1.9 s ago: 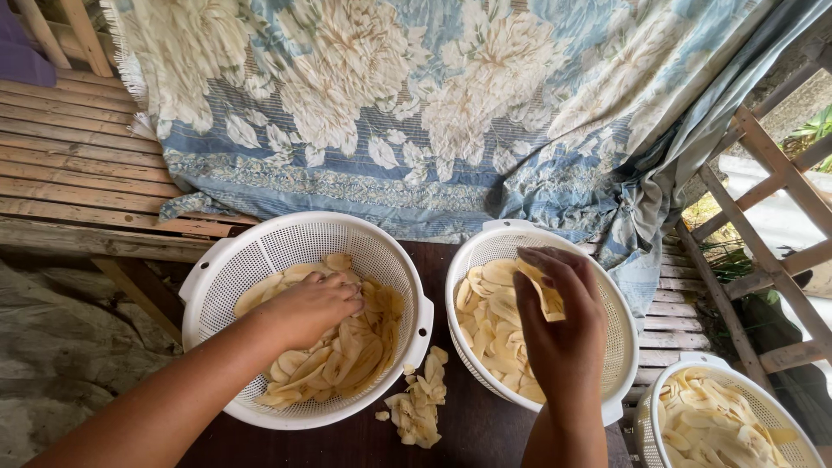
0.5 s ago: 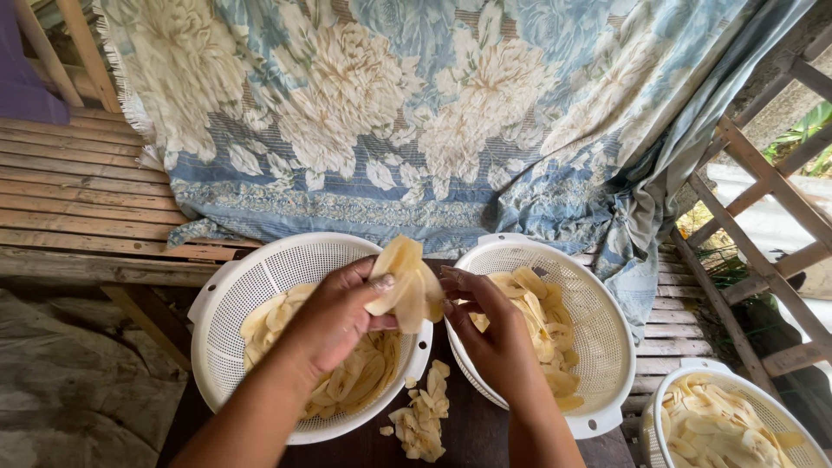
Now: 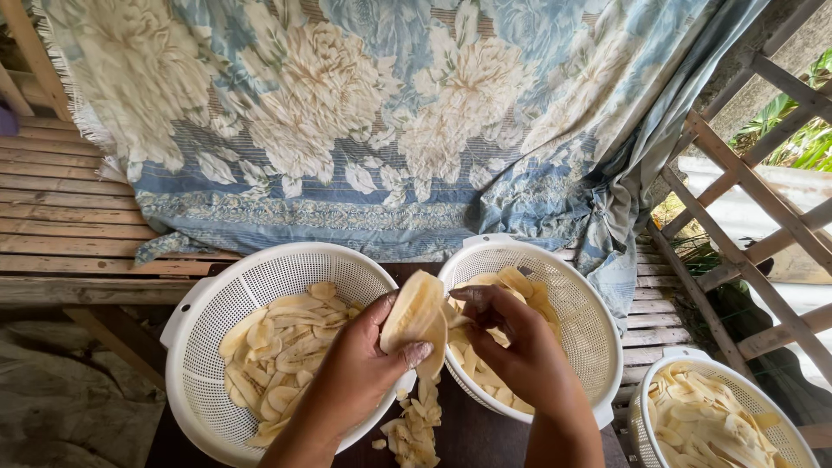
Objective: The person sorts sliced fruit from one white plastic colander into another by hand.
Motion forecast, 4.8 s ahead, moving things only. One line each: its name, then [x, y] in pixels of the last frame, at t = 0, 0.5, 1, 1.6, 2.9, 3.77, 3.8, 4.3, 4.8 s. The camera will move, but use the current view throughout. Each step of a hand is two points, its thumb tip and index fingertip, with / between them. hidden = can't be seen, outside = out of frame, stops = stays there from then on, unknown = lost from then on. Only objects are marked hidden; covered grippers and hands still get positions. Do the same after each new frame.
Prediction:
bunch of pale banana slices: [416, 319] [420, 319] [433, 319] [413, 317] hidden hidden hidden hidden hidden
left hand: [429, 345]/[428, 306] [405, 320]/[421, 305] [407, 321]/[425, 312] [398, 315]/[422, 305] [307, 314]/[313, 307] [423, 323]/[419, 317] [418, 321]/[414, 316] [328, 324]/[320, 314] [336, 315]/[338, 299]
right hand: [466, 331]/[461, 296] [529, 290]/[528, 270] [478, 326]/[473, 301] [502, 326]/[501, 302] [513, 310]/[513, 289] [481, 333]/[487, 292] [488, 331]/[494, 294] [570, 299]/[574, 271] [517, 317]/[518, 290]

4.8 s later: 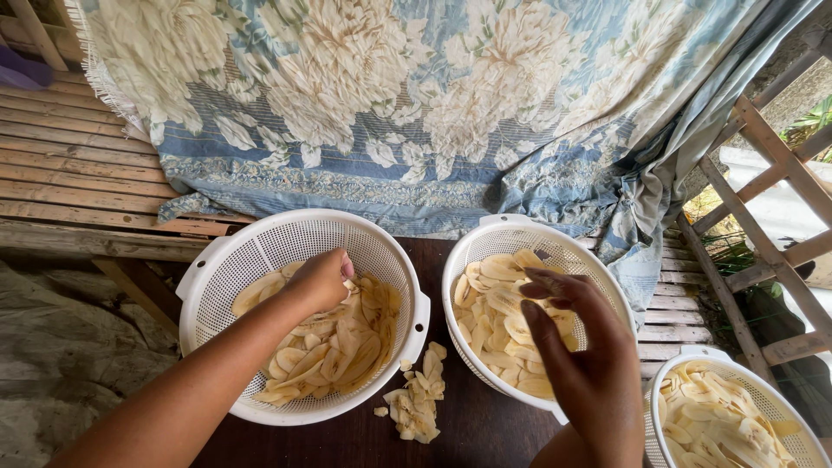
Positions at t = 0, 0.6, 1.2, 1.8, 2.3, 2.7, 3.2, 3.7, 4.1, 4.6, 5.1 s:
bunch of pale banana slices: hidden hidden hidden [337, 263] [402, 298] [440, 291] [583, 287] [515, 268] [556, 284] [604, 300] hidden
left hand: [345, 291]/[348, 275] [465, 313]/[483, 259] [335, 287]/[337, 282] [328, 271]/[323, 272] [383, 279]/[385, 278] [424, 252]/[431, 260] [521, 276]/[514, 272] [505, 256]/[523, 260] [484, 264]/[489, 255] [526, 330]/[523, 316] [340, 278]/[353, 276]
right hand: [529, 308]/[533, 280] [482, 330]/[491, 286] [591, 295]/[594, 267] [479, 326]/[474, 294] [442, 315]/[450, 271] [483, 308]/[477, 285] [614, 291]/[614, 268] [530, 285]/[533, 257] [593, 278]/[598, 250] [641, 283]/[644, 259] [633, 276]/[644, 258]

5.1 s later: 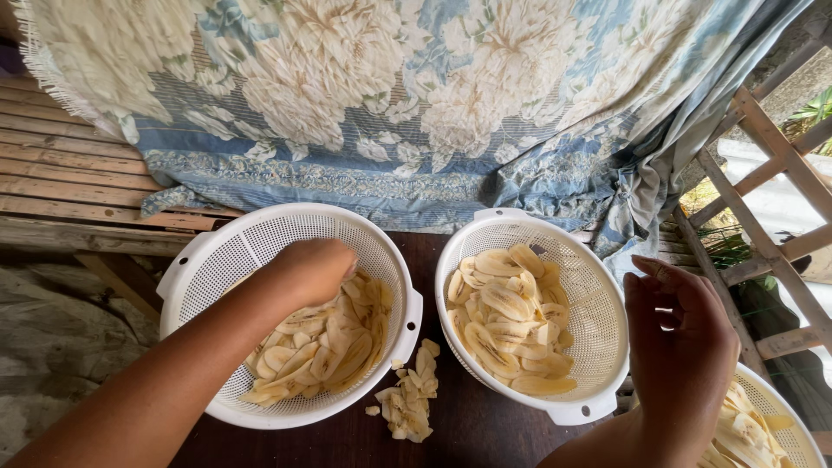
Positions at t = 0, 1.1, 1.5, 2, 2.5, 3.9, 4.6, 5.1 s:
bunch of pale banana slices: hidden hidden [320, 310] [330, 314] [341, 267] [390, 292] [411, 304] [422, 305]
left hand: [328, 278]/[341, 276] [302, 325]/[310, 302] [305, 325]/[305, 313] [320, 332]/[327, 309] [327, 271]/[338, 252] [378, 302]/[392, 277] [396, 313]/[419, 286] [396, 309]/[428, 286]
right hand: [633, 280]/[644, 261] [598, 285]/[607, 263] [587, 291]/[592, 267] [555, 298]/[556, 274] [481, 312]/[478, 286] [421, 339]/[414, 317] [596, 277]/[595, 263] [452, 333]/[449, 307]

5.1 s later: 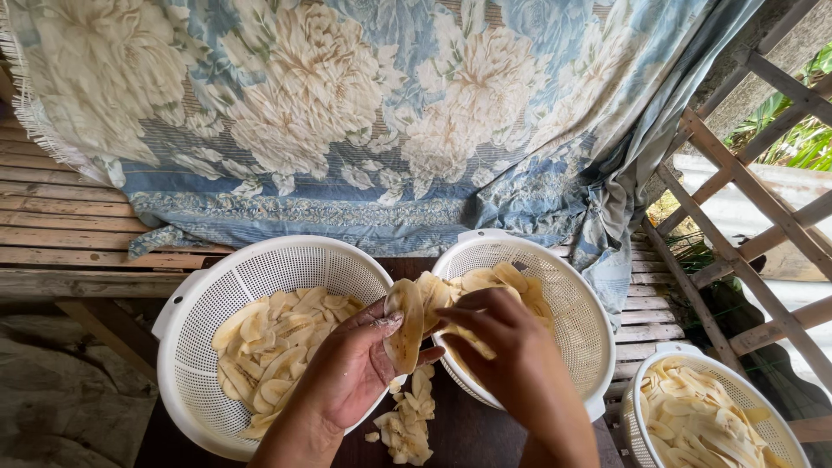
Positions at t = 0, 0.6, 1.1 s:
bunch of pale banana slices: [416, 312] [406, 296] [418, 298]
left hand: [393, 317]/[420, 295] [369, 302]/[404, 285] [395, 313]/[418, 284]
right hand: [446, 334]/[442, 310] [424, 332]/[420, 313] [512, 284]/[512, 263]

